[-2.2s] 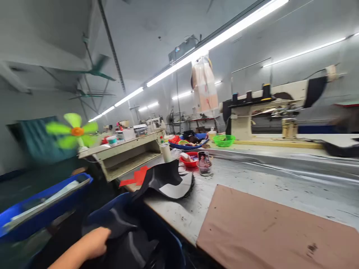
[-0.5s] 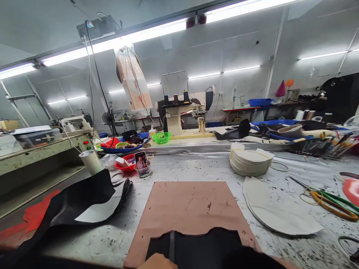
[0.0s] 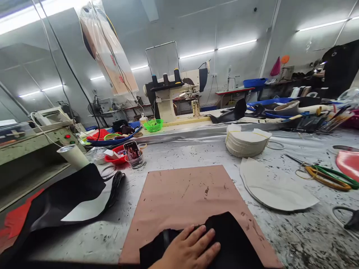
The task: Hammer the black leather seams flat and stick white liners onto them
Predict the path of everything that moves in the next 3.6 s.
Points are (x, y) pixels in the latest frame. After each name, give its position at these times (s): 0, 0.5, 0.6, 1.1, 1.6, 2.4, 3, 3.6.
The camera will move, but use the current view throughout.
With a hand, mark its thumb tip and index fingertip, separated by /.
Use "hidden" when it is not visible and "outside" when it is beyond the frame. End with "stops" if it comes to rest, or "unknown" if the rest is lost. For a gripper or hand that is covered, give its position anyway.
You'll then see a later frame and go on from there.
black leather shoe upper: (224, 243) (225, 247) (231, 248) (234, 243) (234, 237) (237, 235) (231, 238) (228, 242)
hammer with wooden handle: (353, 219) outside outside (261, 198) (259, 194) (252, 188) (249, 193) (245, 198)
left hand: (209, 263)/(220, 245) outside/(227, 233) outside/(227, 230) (221, 225)/(229, 227) (220, 210)/(226, 219) (221, 212)/(229, 221) (214, 209)/(221, 218) (213, 212)/(219, 220)

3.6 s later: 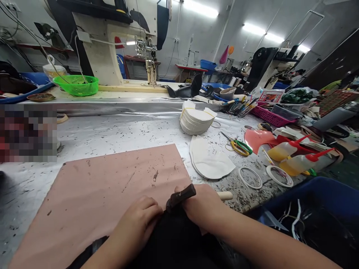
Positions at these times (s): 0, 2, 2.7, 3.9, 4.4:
black leather shoe upper: (171, 243) outside outside outside outside
hammer with wooden handle: (195, 197) (125, 240) (97, 247) (78, 265) outside
left hand: (157, 211)/(164, 217) (93, 256)/(108, 264) (84, 268)/outside outside outside
right hand: (185, 199)/(182, 201) (143, 230)/(137, 236) (131, 232)/(125, 240) (117, 241)/(109, 254) (105, 245)/(99, 259)

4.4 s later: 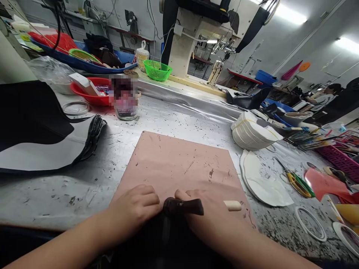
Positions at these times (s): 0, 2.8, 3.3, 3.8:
black leather shoe upper: (165, 241) hidden hidden (182, 149)
hammer with wooden handle: (197, 206) (341, 216) (328, 227) (328, 227)
right hand: (188, 202)/(181, 210) (319, 208)/(315, 211) (298, 202)/(291, 191) (195, 180)/(194, 173)

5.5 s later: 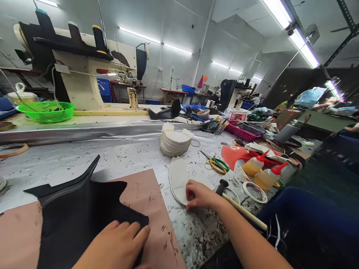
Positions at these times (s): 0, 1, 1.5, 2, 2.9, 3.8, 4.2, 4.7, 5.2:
black leather shoe upper: hidden (84, 227) (84, 227) (84, 227) (84, 227) (53, 252) (69, 237) (65, 240) (40, 250)
white curved liner: (182, 183) (181, 208) (179, 233) outside outside outside outside outside outside

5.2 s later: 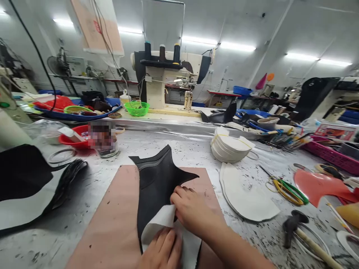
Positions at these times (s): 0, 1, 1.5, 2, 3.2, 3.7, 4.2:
black leather shoe upper: (160, 187) (162, 185) (166, 190) (167, 190) (163, 193) (166, 193) (165, 189)
white curved liner: (168, 233) (166, 249) (172, 252) (180, 243) (174, 246) (180, 246) (171, 247)
left hand: (170, 252)/(180, 238) (156, 216)/(159, 202) (164, 244)/(158, 195) (172, 242)/(167, 212) (166, 255)/(172, 226) outside/(180, 236) (168, 229)/(161, 197)
right hand: (179, 209)/(173, 206) (181, 231)/(170, 230) (205, 229)/(202, 219) outside/(200, 261) (175, 255)/(184, 228) (241, 192)/(245, 199) (180, 246)/(179, 218)

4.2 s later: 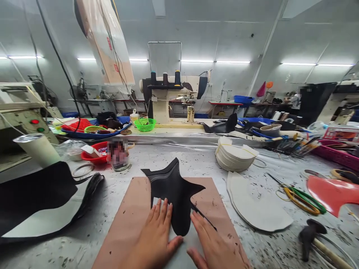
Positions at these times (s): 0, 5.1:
black leather shoe upper: (175, 196) (62, 195)
white curved liner: (184, 254) (76, 208)
left hand: (180, 236)/(172, 205) outside/(218, 266)

